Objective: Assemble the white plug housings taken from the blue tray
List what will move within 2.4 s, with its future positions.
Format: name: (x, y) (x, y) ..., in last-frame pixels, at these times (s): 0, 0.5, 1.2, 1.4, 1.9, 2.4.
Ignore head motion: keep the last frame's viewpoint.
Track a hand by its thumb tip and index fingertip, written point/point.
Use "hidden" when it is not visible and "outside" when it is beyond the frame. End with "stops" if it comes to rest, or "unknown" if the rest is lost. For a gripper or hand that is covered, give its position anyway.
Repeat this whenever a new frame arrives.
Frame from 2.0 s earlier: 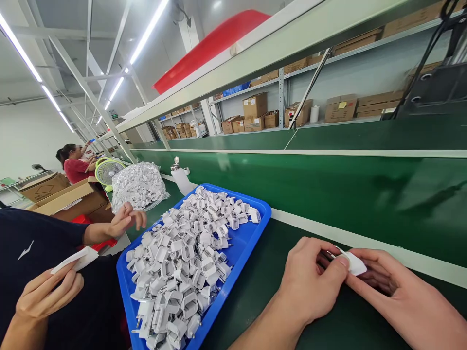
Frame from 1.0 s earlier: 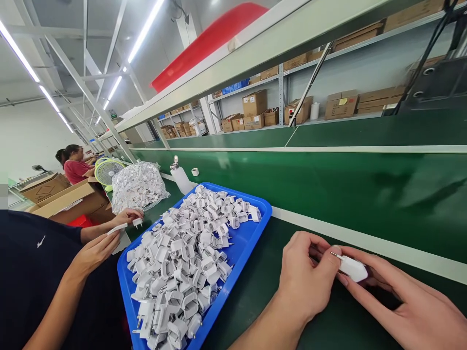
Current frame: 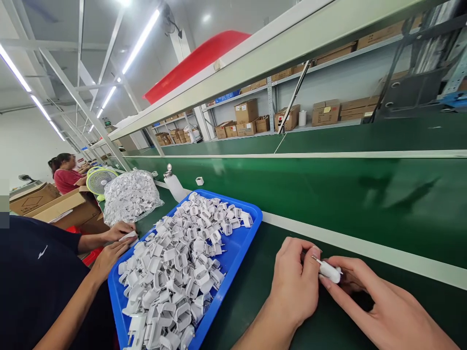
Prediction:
white plug cap with pins: (330, 272) (333, 262) (340, 271) (359, 241) (238, 179) hidden
white charger housing: (199, 181) (199, 181) (199, 181) (199, 181) (199, 181) (218, 189)
left hand: (316, 247)/(327, 248) (319, 248)/(326, 243) (341, 269)/(347, 255) (320, 254)/(321, 242) (296, 243)/(300, 229) (275, 232)/(287, 224)
right hand: (321, 277)/(322, 268) (324, 264)/(332, 266) (332, 270)/(339, 272) (342, 240)/(360, 242) (236, 176)/(242, 178) (233, 186)/(239, 182)

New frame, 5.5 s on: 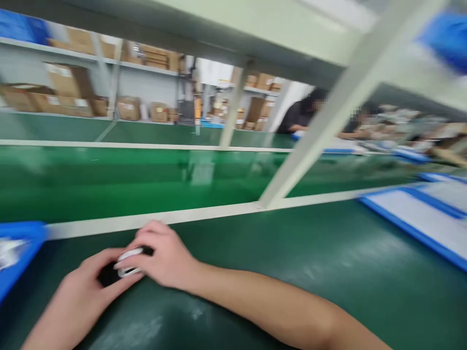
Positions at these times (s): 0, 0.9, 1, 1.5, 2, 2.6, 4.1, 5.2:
white plug cap with pins: (130, 256) (115, 254) (116, 256) (210, 241) hidden hidden hidden hidden
white charger housing: (128, 270) (111, 265) (112, 269) (198, 261) hidden hidden hidden hidden
white charger housing: outside outside outside outside outside outside hidden (96, 264)
white plug cap with pins: hidden hidden hidden hidden hidden hidden outside (100, 249)
right hand: (113, 268)/(123, 259) (112, 257)/(120, 258) (112, 258)/(122, 260) (202, 238)/(218, 240) (155, 215)/(178, 192) outside outside (83, 259)/(98, 235)

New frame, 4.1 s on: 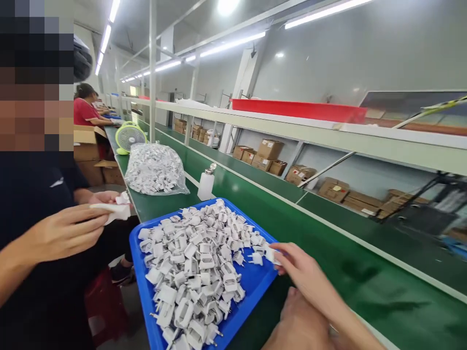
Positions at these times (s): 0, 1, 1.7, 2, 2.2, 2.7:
white plug cap with pins: (273, 256) (345, 342) outside outside outside outside
right hand: (275, 252)/(269, 251) (340, 339)/(334, 322) outside outside (374, 349)/outside outside

